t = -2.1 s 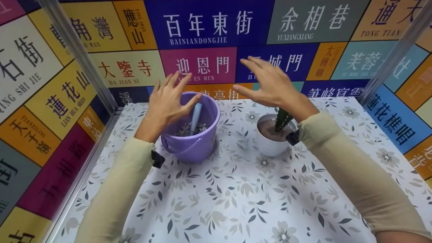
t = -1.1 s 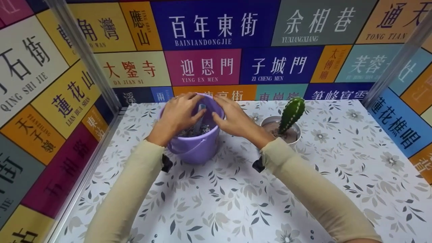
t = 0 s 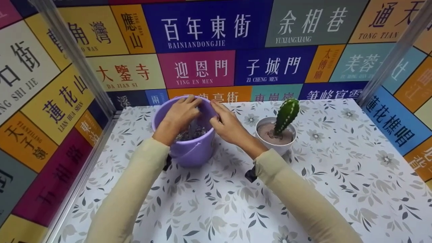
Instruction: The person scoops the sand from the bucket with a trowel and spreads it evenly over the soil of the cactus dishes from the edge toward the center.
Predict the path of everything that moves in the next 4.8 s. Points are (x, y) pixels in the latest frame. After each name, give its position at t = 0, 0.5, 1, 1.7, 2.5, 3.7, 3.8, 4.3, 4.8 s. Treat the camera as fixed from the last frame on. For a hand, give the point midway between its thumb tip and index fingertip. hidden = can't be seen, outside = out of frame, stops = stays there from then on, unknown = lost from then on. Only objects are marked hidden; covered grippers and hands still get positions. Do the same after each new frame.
light blue trowel: (192, 126) (185, 127) (176, 129) (177, 131) (179, 133) (189, 133) (189, 132) (190, 128) (187, 121)
left hand: (200, 116) (191, 112) (176, 117) (171, 115) (179, 126) (188, 130) (189, 129) (187, 125) (181, 118)

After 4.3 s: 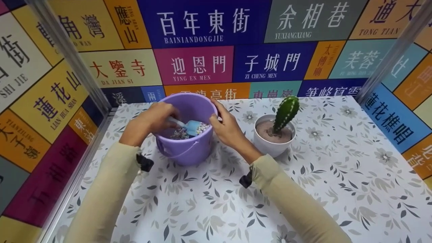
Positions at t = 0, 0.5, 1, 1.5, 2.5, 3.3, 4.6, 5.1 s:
light blue trowel: (188, 126) (185, 119) (184, 117) (185, 114) (193, 110) (221, 117) (238, 118) (239, 118)
left hand: (184, 123) (178, 116) (178, 115) (179, 113) (187, 110) (215, 114) (233, 114) (234, 113)
right hand: (216, 103) (216, 103) (216, 104) (215, 104) (237, 121) (285, 132) (284, 125) (284, 125)

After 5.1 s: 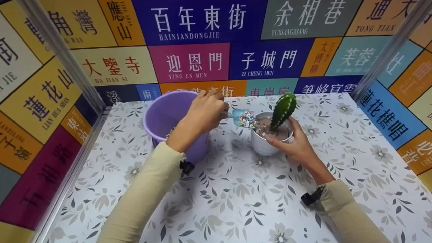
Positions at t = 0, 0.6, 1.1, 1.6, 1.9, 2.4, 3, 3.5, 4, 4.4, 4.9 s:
light blue trowel: (236, 116) (237, 116) (237, 116) (236, 115) (237, 114) (239, 114) (243, 115) (244, 115) (241, 112) (237, 109) (227, 105)
left hand: (231, 111) (233, 111) (233, 109) (231, 107) (230, 106) (230, 102) (235, 104) (237, 104) (232, 102) (229, 102) (217, 101)
right hand: (281, 123) (283, 124) (281, 126) (281, 124) (280, 126) (280, 126) (279, 126) (279, 126) (279, 126) (283, 122) (303, 106)

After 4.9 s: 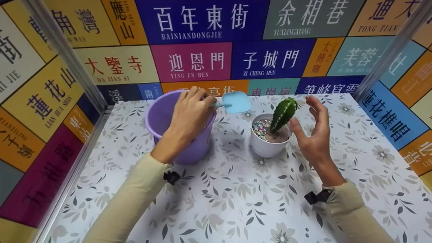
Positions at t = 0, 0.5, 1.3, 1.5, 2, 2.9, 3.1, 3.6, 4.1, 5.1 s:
light blue trowel: (229, 104) (205, 103) (186, 108) (184, 110) (181, 115) (174, 131) (175, 132) (178, 133) (178, 134) (182, 130)
left hand: (219, 100) (198, 102) (178, 108) (176, 109) (174, 113) (170, 117) (170, 121) (174, 128) (179, 129) (183, 126)
right hand: (305, 106) (273, 113) (219, 108) (216, 107) (213, 106) stops

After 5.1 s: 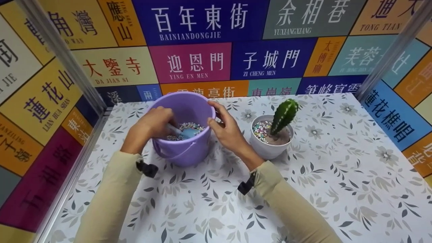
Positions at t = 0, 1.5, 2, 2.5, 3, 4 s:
light blue trowel: (182, 132) (182, 122) (183, 119) (185, 117) (185, 116) (193, 113)
left hand: (182, 129) (177, 120) (177, 118) (178, 115) (177, 114) (186, 112)
right hand: (212, 107) (213, 107) (215, 107) (216, 109) (228, 115) (282, 130)

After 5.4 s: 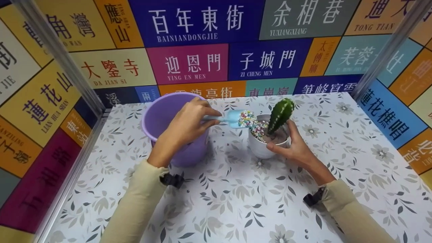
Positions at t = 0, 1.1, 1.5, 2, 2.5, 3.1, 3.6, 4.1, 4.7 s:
light blue trowel: (231, 119) (237, 129) (237, 129) (235, 128) (234, 127) (234, 125) stops
left hand: (225, 116) (235, 125) (235, 124) (232, 123) (230, 121) (230, 121) (231, 120) (231, 116) (230, 115)

